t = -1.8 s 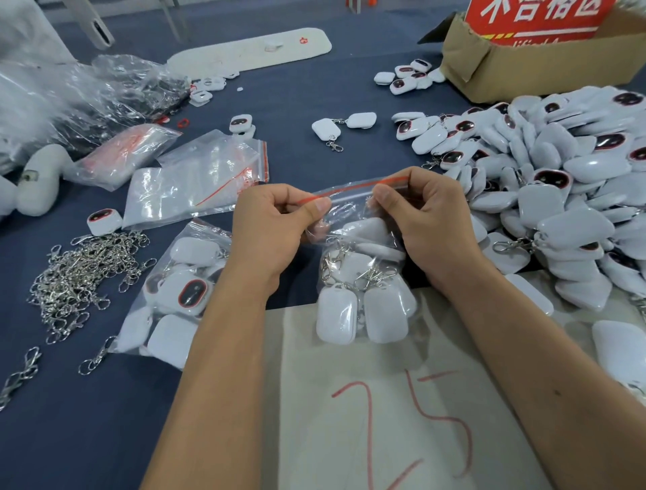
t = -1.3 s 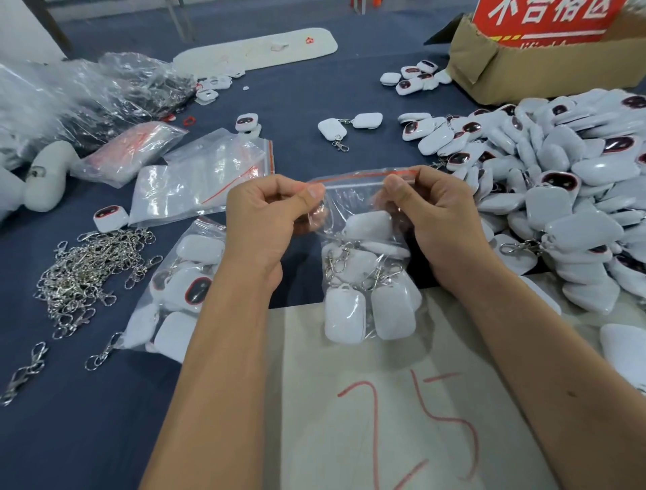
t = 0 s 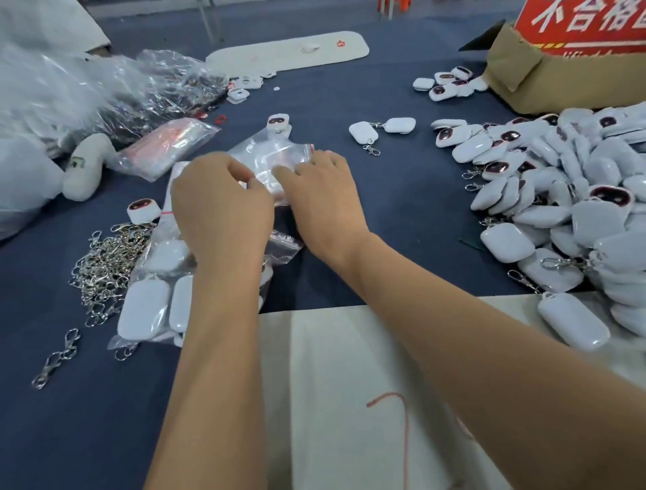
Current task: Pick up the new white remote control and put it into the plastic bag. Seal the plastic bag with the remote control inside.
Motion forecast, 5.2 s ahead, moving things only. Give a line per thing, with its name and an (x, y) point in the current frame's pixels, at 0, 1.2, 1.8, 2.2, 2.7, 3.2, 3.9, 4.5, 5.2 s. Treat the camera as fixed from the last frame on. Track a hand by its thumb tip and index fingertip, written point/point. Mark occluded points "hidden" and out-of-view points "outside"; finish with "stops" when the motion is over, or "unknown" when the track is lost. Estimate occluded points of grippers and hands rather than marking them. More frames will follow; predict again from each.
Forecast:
clear zip bag with red strip: (273, 164) (409, 236) (399, 208) (416, 210) (422, 190) (415, 198) (389, 174) (362, 192) (312, 196)
white keychain remote: (507, 242) (507, 242) (507, 242) (507, 242) (507, 242) (507, 242) (465, 233) (436, 226) (427, 205)
left hand: (241, 176)/(251, 172) (385, 170)/(374, 195) (388, 209)/(386, 211) (388, 194)/(391, 202) (402, 227)/(399, 212) (352, 208)/(364, 196) (343, 177)/(353, 160) (384, 224)/(370, 225) (396, 184)/(401, 179)
right hand: (310, 199)/(287, 189) (404, 200)/(423, 225) (396, 196)/(399, 222) (412, 200)/(411, 222) (418, 200)/(437, 202) (429, 197)/(440, 202) (447, 205)/(454, 201) (443, 243)/(422, 206) (411, 198)/(412, 187)

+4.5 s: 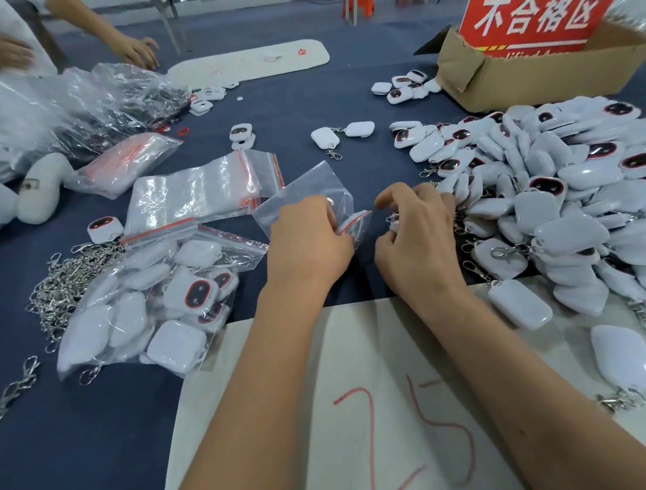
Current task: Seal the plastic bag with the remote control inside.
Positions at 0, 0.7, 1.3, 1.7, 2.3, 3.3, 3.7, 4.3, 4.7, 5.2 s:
clear zip bag with red strip: (313, 197) (259, 205) (259, 205) (259, 205) (259, 205) (259, 205) (259, 205) (303, 188) (316, 183) (277, 213)
white keychain remote: (395, 224) (380, 205) (367, 197) (361, 203) (361, 206) (347, 201) (356, 204) (364, 200) (351, 224) hidden
left hand: (346, 226)/(333, 227) (352, 186)/(356, 182) (353, 200)/(350, 205) (351, 200)/(350, 202) (349, 201)/(353, 201) (328, 188)/(338, 196) (337, 186)/(345, 196) (321, 221)/(324, 220) (337, 210)/(338, 211) (360, 211)/(361, 219)
right hand: (402, 240)/(381, 206) (368, 200)/(368, 189) (371, 193)/(373, 176) (369, 198)/(365, 189) (371, 197)/(363, 189) (363, 199)/(347, 192) (356, 210)/(356, 191) (375, 192)/(375, 189) (352, 210)/(361, 217) (377, 203)/(376, 198)

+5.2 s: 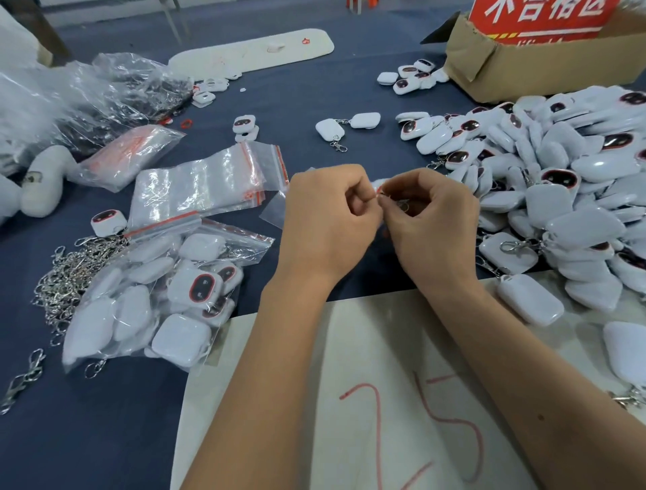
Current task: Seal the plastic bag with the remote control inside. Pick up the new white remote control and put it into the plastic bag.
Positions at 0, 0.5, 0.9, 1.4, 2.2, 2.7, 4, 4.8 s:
clear zip bag with red strip: (283, 205) (368, 189) (289, 205) (294, 194) (269, 201) stops
white keychain remote: (455, 178) (455, 178) hidden hidden (368, 208) (354, 209) (354, 197) (356, 192)
left hand: (366, 204)/(367, 212) (341, 179)/(346, 185) (393, 200)/(387, 202) (318, 216)/(326, 218) (359, 198)/(360, 204) (339, 199)/(345, 204) (347, 205)/(352, 188) (354, 203)/(358, 179)
right hand: (383, 196)/(383, 191) (368, 225)/(344, 232) (428, 221)/(415, 189) (413, 219)/(389, 185) (375, 195)/(378, 170) (361, 214)/(368, 182) (371, 196)/(365, 180) (365, 202)/(372, 187)

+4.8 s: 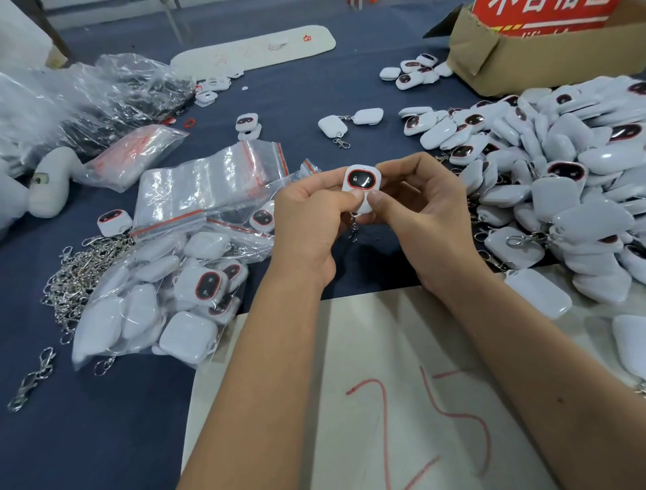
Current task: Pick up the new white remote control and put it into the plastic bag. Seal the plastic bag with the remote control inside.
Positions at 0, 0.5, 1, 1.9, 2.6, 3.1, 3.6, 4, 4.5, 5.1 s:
white keychain remote: (471, 177) (471, 177) (471, 177) (477, 176) (372, 207) (367, 211) (365, 205) (367, 211) (374, 211) (370, 200)
left hand: (358, 199)/(362, 175) (354, 206)/(365, 180) (349, 181)/(355, 178) (484, 159)/(466, 164) (357, 211)/(335, 194) (349, 209)/(353, 205) (356, 204)/(360, 202) (358, 209)/(362, 209) (372, 220)/(367, 212) (376, 218)/(364, 203)
right hand: (369, 198)/(376, 182) (375, 199)/(377, 181) (368, 192)/(366, 184) (499, 55)/(500, 54) (377, 208)/(375, 184) (381, 209)/(373, 195) (378, 210)/(369, 193) (378, 212)/(370, 197) (380, 203)/(378, 203) (382, 195)/(375, 192)

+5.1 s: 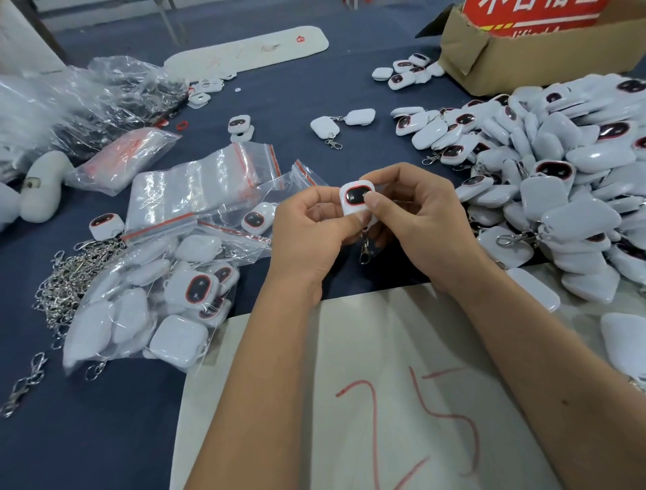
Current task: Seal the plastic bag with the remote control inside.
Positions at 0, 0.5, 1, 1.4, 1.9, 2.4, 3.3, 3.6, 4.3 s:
clear zip bag with red strip: (271, 200) (275, 201) (309, 202) (313, 198) (262, 216) (275, 223) (296, 203) (281, 205) (281, 205)
white keychain remote: (358, 202) (389, 166) (376, 192) (366, 220) (350, 202) (332, 203) (298, 204) (298, 204) hidden
white keychain remote: (474, 188) (474, 188) (474, 188) (474, 188) (474, 188) (474, 188) hidden hidden (367, 196)
left hand: (366, 219)/(354, 205) (345, 196)/(333, 173) (337, 219)/(328, 190) (350, 227)/(347, 231) (336, 192)/(336, 202) (355, 176)/(357, 191) (367, 215)/(359, 206) (381, 210)/(384, 214) (353, 193)/(346, 186)
right hand: (372, 196)/(364, 194) (392, 179)/(387, 188) (394, 180)/(387, 192) (374, 202)/(376, 204) (360, 206)/(363, 198) (359, 217)/(351, 224) (416, 199)/(417, 176) (394, 207)/(393, 179) (372, 203)/(375, 171)

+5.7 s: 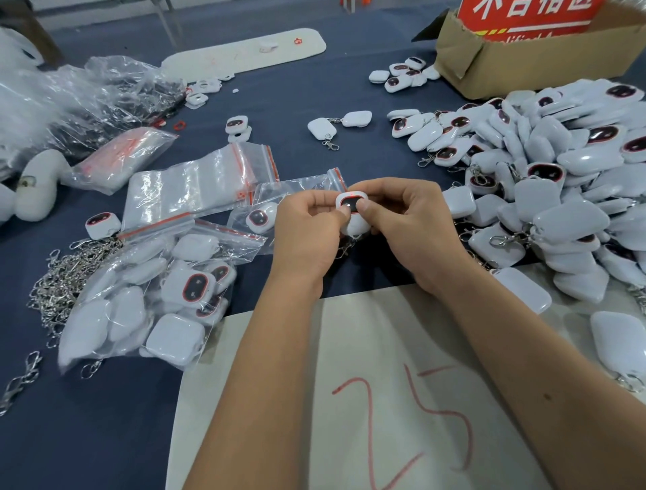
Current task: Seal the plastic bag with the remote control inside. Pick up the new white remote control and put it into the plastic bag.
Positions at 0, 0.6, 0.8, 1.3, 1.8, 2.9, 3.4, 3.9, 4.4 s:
clear zip bag with red strip: (278, 205) (278, 205) (278, 205) (278, 205) (278, 205) (268, 211) (275, 210) (263, 214) (298, 213)
white keychain remote: (353, 213) (358, 213) (357, 210) (350, 205) (346, 179) (361, 204) (346, 213) (331, 222) (316, 230)
left hand: (343, 211)/(348, 204) (341, 210)/(352, 205) (351, 217)/(354, 205) (347, 214)/(347, 196) (344, 194)/(324, 162) (330, 214)/(330, 196) (352, 203)/(356, 198) (340, 193)/(342, 191) (376, 240)/(391, 232)
right hand: (362, 207)/(348, 197) (360, 202)/(354, 197) (365, 196)/(355, 196) (366, 195)/(350, 186) (359, 193)/(346, 200) (363, 199)/(363, 197) (367, 192)/(347, 184) (373, 191)/(355, 192) (414, 210)/(400, 179)

